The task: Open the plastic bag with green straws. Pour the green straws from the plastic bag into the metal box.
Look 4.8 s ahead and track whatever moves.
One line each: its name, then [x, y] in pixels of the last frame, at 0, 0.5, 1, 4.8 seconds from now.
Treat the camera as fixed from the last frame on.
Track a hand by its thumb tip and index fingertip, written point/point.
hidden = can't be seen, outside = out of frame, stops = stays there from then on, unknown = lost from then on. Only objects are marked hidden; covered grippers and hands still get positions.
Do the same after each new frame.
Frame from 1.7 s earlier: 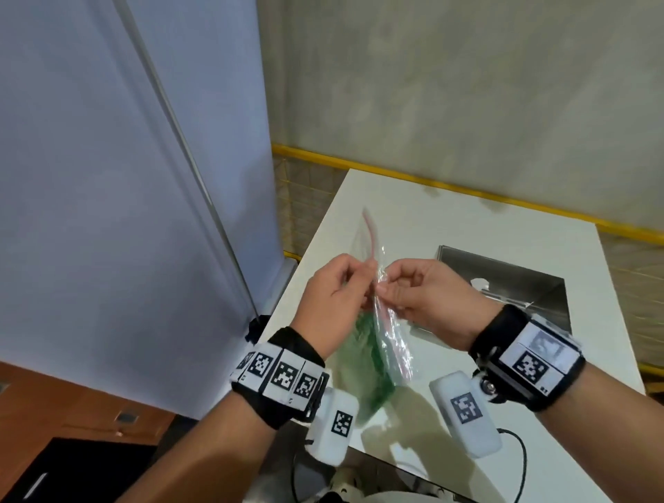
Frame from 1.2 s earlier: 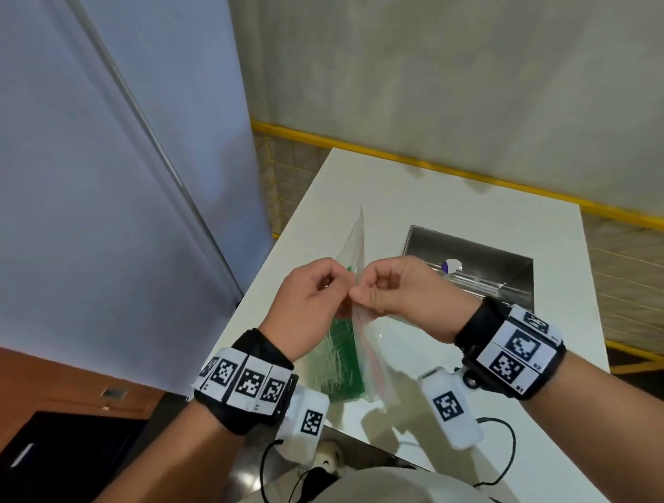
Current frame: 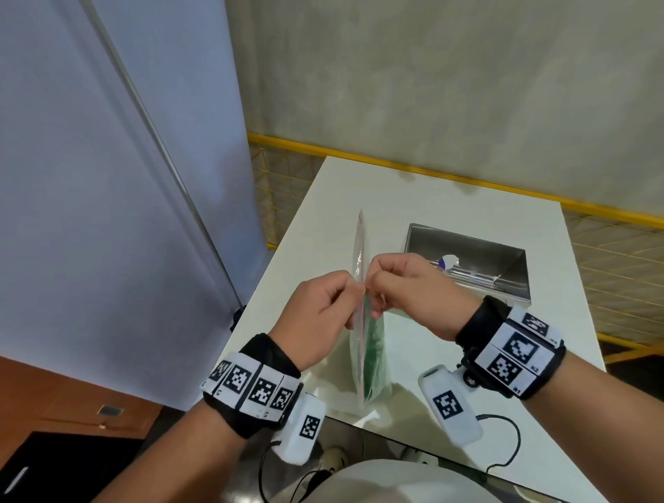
clear plastic zip bag: [365, 327] [355, 322] [371, 322] [514, 302]
bunch of green straws: [371, 353] [349, 340] [368, 332] [491, 233]
left hand: [359, 284]/[351, 314] [283, 280]/[269, 301] [331, 267]/[333, 267] [481, 319]/[472, 312]
right hand: [372, 284]/[373, 297] [442, 281]/[458, 293] [405, 286]/[409, 301] [498, 330]/[504, 278]

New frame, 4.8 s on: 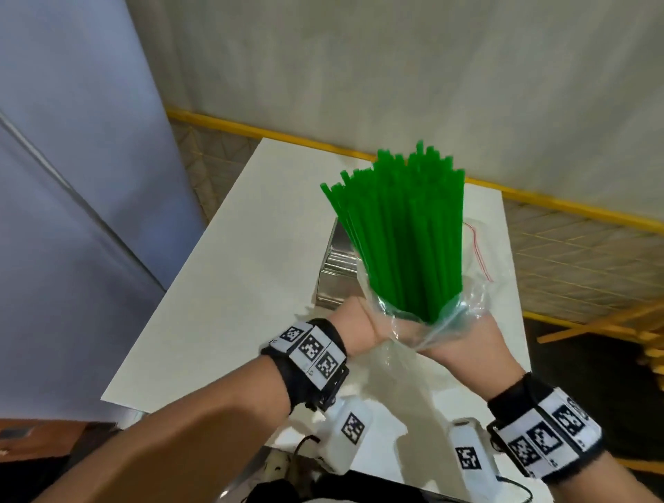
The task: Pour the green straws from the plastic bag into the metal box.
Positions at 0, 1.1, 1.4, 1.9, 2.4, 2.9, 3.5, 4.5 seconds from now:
clear plastic zip bag: [425, 311] [498, 275] [479, 258] [453, 247] [446, 242] [466, 248] [486, 256] [593, 282]
bunch of green straws: [405, 233] [432, 266] [417, 261] [399, 260] [397, 260] [408, 262] stops
left hand: [394, 329]/[390, 318] [484, 264]/[482, 275] [459, 248]/[466, 260] [436, 238]/[449, 253] [423, 236]/[449, 243] [441, 239]/[467, 249] unknown
right hand: [398, 350]/[415, 285] [494, 294]/[483, 288] [475, 279]/[463, 275] [450, 272]/[448, 264] [436, 251]/[431, 250] [454, 267]/[454, 263] [475, 276]/[478, 266] [543, 290]/[545, 275]

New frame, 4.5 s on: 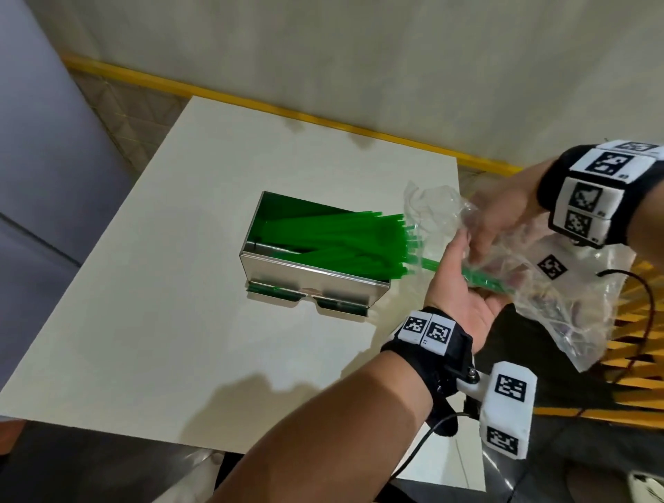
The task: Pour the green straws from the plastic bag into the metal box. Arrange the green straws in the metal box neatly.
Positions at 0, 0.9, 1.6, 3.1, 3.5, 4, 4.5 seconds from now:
clear plastic zip bag: [514, 268] [489, 225] [462, 289] [225, 322] stops
bunch of green straws: [342, 241] [337, 241] [337, 241] [327, 238] [332, 238] [334, 240] [329, 244]
right hand: [472, 271]/[479, 252] [449, 215]/[455, 191] [424, 360]/[440, 346] [369, 231]/[403, 210] [377, 221]/[397, 206] [362, 227]/[384, 206] [346, 220]/[358, 212]

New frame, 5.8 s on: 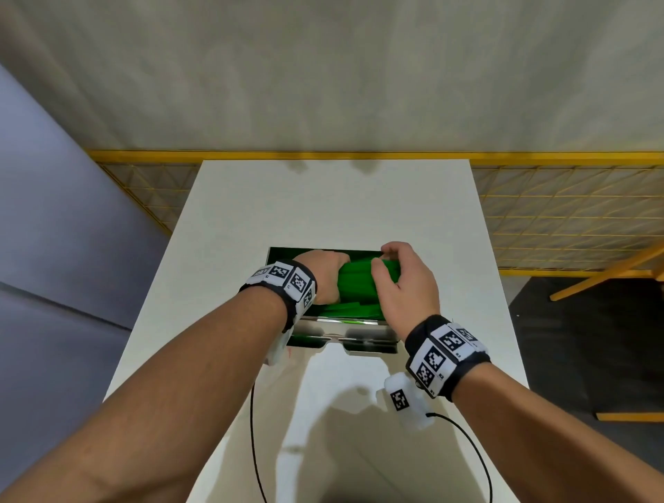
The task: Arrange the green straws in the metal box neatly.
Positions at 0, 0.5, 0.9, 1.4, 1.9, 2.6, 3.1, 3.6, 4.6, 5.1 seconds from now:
bunch of green straws: [351, 282] [357, 284] [352, 285] [360, 289] [363, 289] [363, 284] [357, 283] [357, 282] [356, 284] [340, 280]
left hand: [335, 296]/[343, 281] [343, 294]/[346, 270] [326, 300]/[336, 269] [324, 297]/[337, 279] [327, 300]/[344, 284] [336, 296]/[337, 272] [328, 294]/[328, 277] [337, 286]/[332, 275] [326, 305]/[316, 303] [330, 316]/[315, 302]
right hand: [379, 260]/[381, 248] [394, 243]/[384, 252] [398, 256]/[390, 242] [409, 267]/[398, 259] [403, 271]/[391, 264] [400, 265]/[392, 256] [380, 275]/[392, 248] [365, 285]/[392, 244] [390, 317]/[397, 287] [329, 279]/[370, 274]

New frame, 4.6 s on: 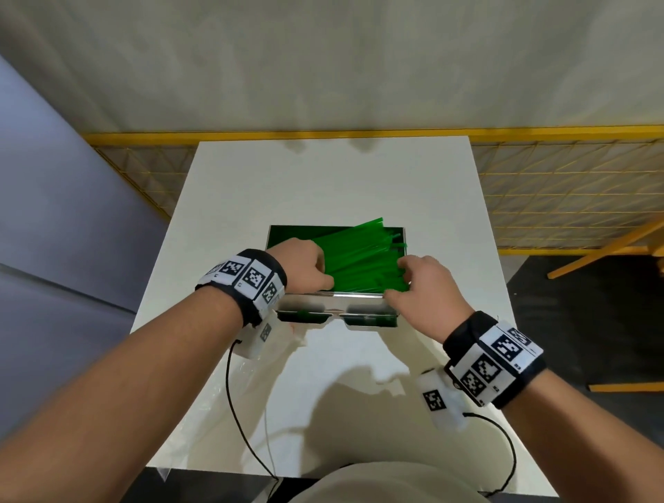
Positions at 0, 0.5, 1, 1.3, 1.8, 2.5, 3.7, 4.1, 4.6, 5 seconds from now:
bunch of green straws: [356, 259] [341, 255] [336, 256] [345, 259] [341, 256] [350, 259] [338, 261] stops
left hand: [328, 280]/[317, 279] [332, 291]/[317, 278] [331, 292]/[317, 280] [326, 278]/[317, 257] [326, 281]/[319, 261] [317, 252]/[312, 236] [320, 290]/[326, 245] [318, 286]/[317, 264] [314, 279]/[313, 258] [312, 269]/[308, 256]
right hand: [390, 290]/[396, 262] [330, 254]/[370, 249] [349, 256]/[369, 255] [378, 247]/[396, 249] [350, 262]/[367, 257] [394, 301]/[389, 293] [368, 280]/[361, 256] [369, 277]/[364, 257] [365, 268]/[370, 250] [370, 270]/[368, 250]

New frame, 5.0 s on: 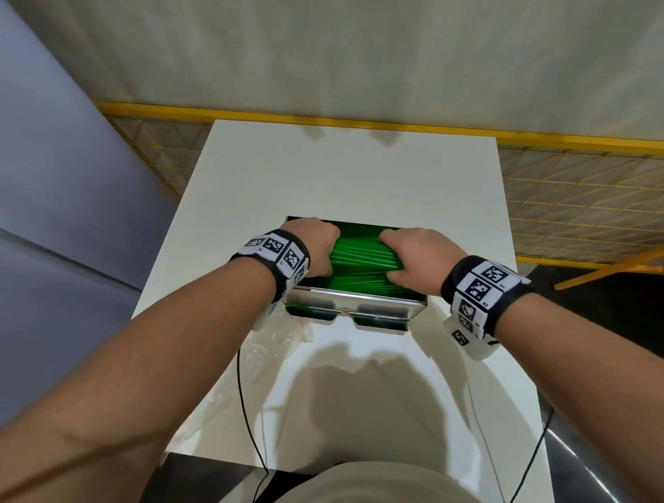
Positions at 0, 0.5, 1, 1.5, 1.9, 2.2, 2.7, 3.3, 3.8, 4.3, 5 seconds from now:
bunch of green straws: [359, 259] [352, 258] [372, 260] [365, 261] [368, 262] [372, 261] [372, 262] [365, 263] [360, 259] [358, 259] [353, 260]
left hand: [326, 265]/[324, 252] [321, 255]/[321, 247] [330, 254]/[334, 248] [311, 259]/[313, 255] [334, 266]/[333, 246] [339, 267]/[330, 247] [336, 245]/[318, 256] [325, 256]/[338, 234] [341, 270]/[323, 279] [341, 270]/[337, 238] [316, 262]/[334, 252]
right hand: [388, 272]/[387, 251] [366, 267]/[380, 234] [418, 252]/[409, 243] [414, 251]/[406, 240] [434, 259]/[413, 233] [423, 239]/[412, 236] [619, 195]/[618, 183] [406, 262]/[395, 261] [412, 255]/[398, 254] [407, 269]/[388, 254] [389, 271]/[377, 254]

